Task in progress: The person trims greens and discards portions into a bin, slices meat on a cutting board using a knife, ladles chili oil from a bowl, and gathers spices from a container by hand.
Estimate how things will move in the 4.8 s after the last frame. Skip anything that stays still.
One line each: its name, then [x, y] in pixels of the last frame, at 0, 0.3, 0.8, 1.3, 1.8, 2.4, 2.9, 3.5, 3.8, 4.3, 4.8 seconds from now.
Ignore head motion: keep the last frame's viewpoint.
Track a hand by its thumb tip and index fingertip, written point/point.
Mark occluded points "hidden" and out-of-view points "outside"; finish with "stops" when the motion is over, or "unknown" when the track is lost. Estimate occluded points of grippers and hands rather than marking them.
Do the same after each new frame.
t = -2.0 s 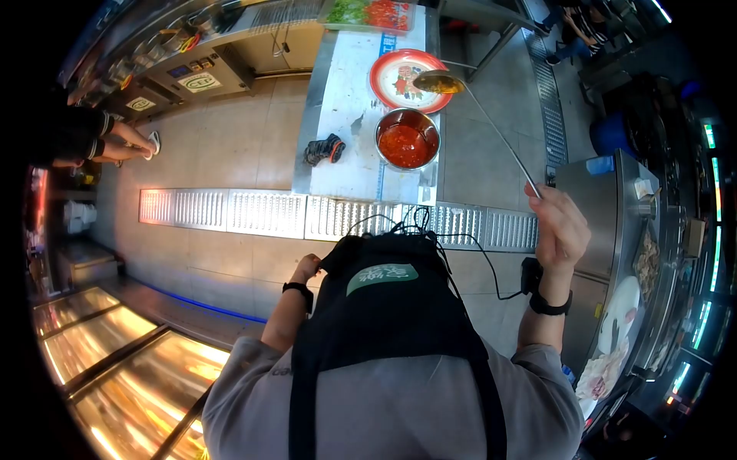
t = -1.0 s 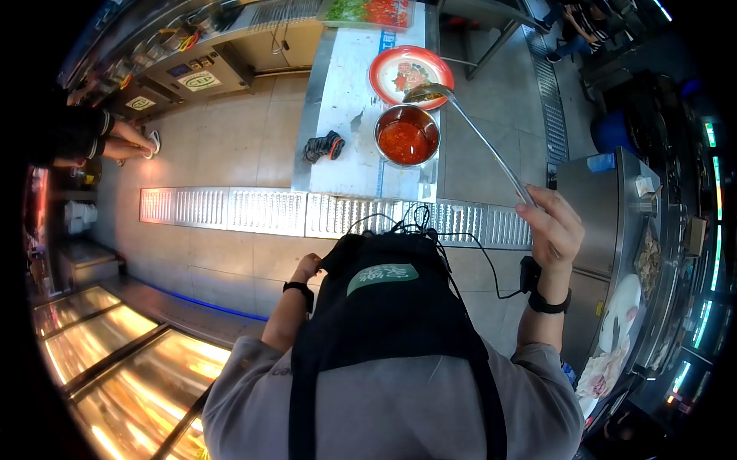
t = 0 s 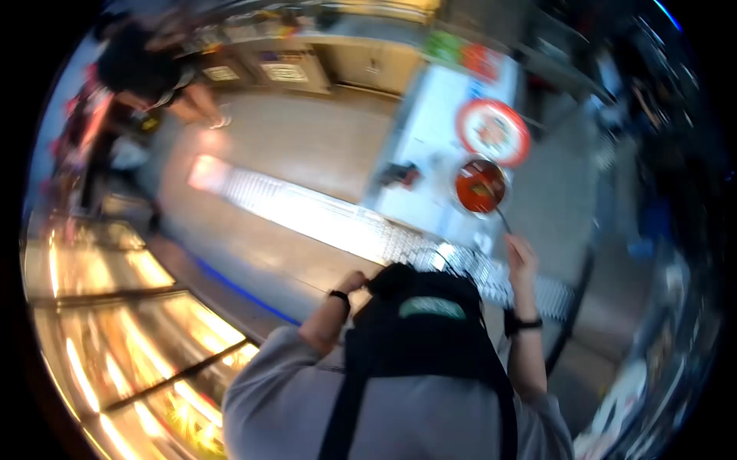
left hand: [370, 284]/[365, 285] [367, 293]/[365, 287] [369, 294]/[365, 287] [373, 302]/[369, 301] [373, 293]/[370, 294] [435, 319]/[433, 321] [484, 310]/[481, 315] [549, 227]/[544, 227] [588, 173]/[585, 174] [610, 177]/[607, 177] [617, 126]/[614, 127]
right hand: [512, 246]/[509, 239] [506, 240]/[506, 230] [511, 254]/[511, 250] [497, 308]/[499, 308] [495, 326]/[496, 325] [540, 329]/[541, 325] [567, 339]/[566, 341] [613, 297]/[611, 297] [632, 265]/[630, 264] [650, 219]/[649, 220] [658, 156]/[657, 158]

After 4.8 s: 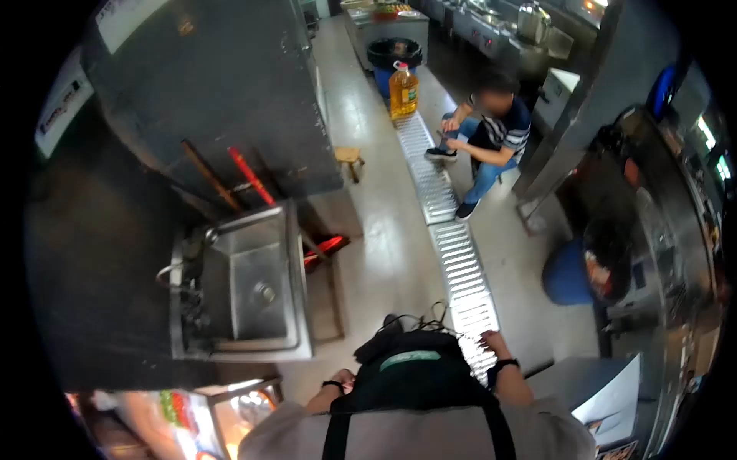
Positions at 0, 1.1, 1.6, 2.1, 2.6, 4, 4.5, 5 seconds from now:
left hand: [352, 375]/[350, 376] [372, 170]/[372, 174] [349, 98]/[349, 99] [350, 77]/[350, 80] [333, 62]/[333, 63] [306, 37]/[306, 37] [306, 27]/[306, 27] [308, 24]/[309, 25]
right hand: [482, 335]/[481, 338] [448, 139]/[447, 141] [415, 92]/[415, 94] [410, 78]/[412, 79] [369, 47]/[369, 49] [335, 16]/[335, 17] [335, 17]/[335, 17] [327, 12]/[329, 12]

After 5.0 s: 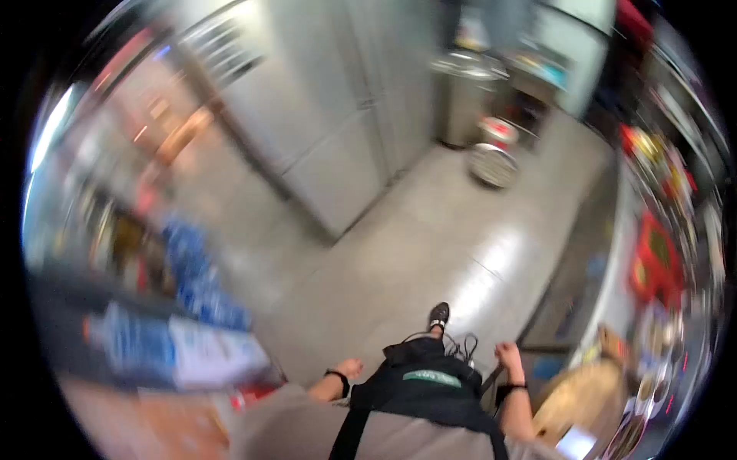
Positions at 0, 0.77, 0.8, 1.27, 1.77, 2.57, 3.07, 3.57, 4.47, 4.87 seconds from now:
left hand: [363, 363]/[362, 371] [494, 171]/[491, 174] [498, 169]/[495, 173] [509, 155]/[509, 158] [536, 108]/[535, 111] [564, 82]/[563, 84] [574, 81]/[573, 82] [592, 79]/[591, 80] [610, 76]/[609, 77] [607, 76]/[606, 76]
right hand: [497, 346]/[498, 350] [544, 294]/[541, 296] [546, 291]/[543, 294] [593, 174]/[592, 176] [591, 161]/[590, 162] [600, 119]/[600, 120] [615, 102]/[613, 102] [620, 118]/[619, 119] [623, 108]/[622, 106] [623, 97]/[622, 97]

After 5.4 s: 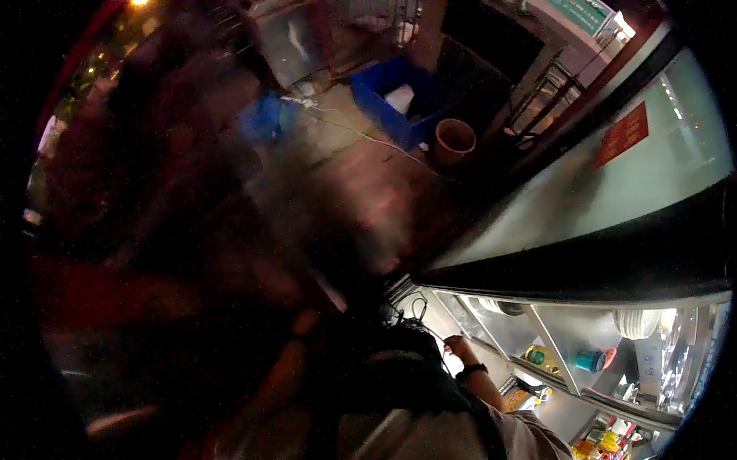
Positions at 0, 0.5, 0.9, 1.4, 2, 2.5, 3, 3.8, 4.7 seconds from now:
left hand: [323, 318]/[322, 322] [337, 325]/[335, 328] [335, 328]/[333, 330] [333, 331]/[331, 334] [405, 377]/[405, 377] [477, 437]/[473, 436] [515, 440]/[513, 437] outside outside
right hand: [446, 341]/[443, 342] [460, 345]/[459, 344] [461, 349]/[455, 351] [456, 358]/[452, 357] [454, 457]/[452, 455] outside outside outside outside

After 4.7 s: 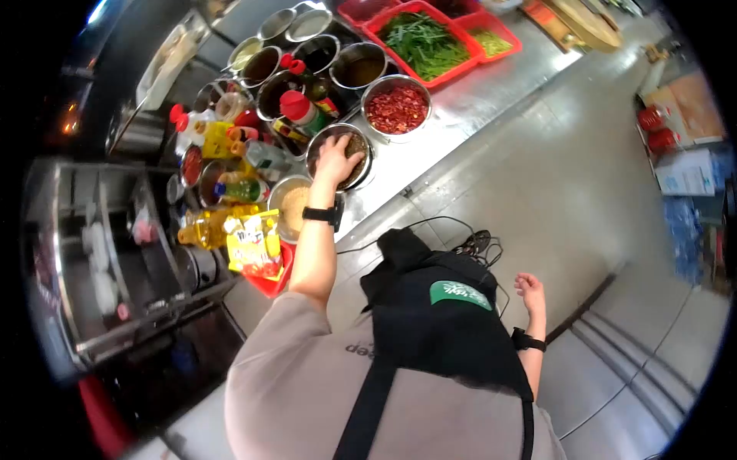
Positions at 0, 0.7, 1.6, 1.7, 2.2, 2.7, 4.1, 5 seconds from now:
left hand: [360, 156]/[349, 135] [358, 164]/[353, 138] [330, 152]/[329, 143] [331, 154]/[327, 140] [354, 168]/[344, 138] [343, 158]/[332, 141] [357, 158]/[356, 142] [369, 148]/[362, 140]
right hand: [522, 279]/[520, 275] [565, 220]/[562, 218] [531, 234]/[527, 232] [531, 236]/[527, 234] [525, 230]/[520, 229] [526, 232]/[522, 230] [539, 227]/[541, 224] [540, 232]/[536, 230]

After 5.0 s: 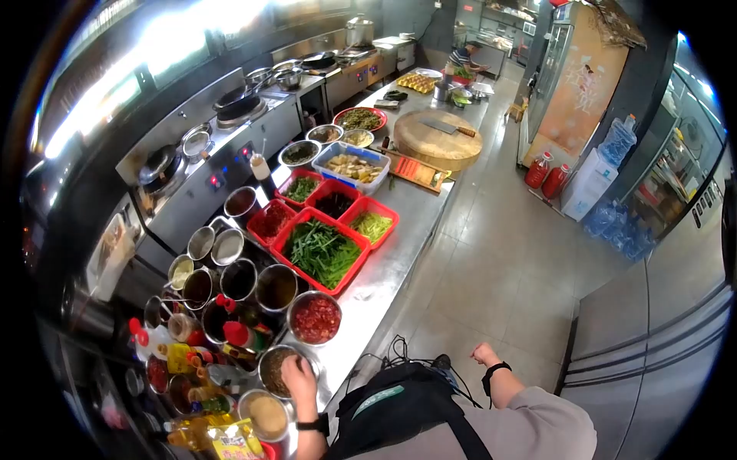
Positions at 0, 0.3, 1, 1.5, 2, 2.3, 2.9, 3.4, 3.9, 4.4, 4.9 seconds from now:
left hand: [305, 363]/[297, 358] [305, 362]/[296, 357] [306, 361]/[298, 358] [306, 359]/[302, 358] [309, 357]/[304, 357] [310, 358]/[305, 356] [309, 359]/[303, 358] [313, 362]/[304, 364] [295, 357]/[296, 369] [258, 353]/[268, 364] [303, 361]/[287, 358]
right hand: [475, 354]/[471, 355] [472, 354]/[471, 355] [468, 358]/[467, 358] [468, 357]/[467, 358] [462, 329]/[461, 328] [460, 329]/[459, 328] [463, 343]/[462, 343] [477, 368]/[474, 370] stops

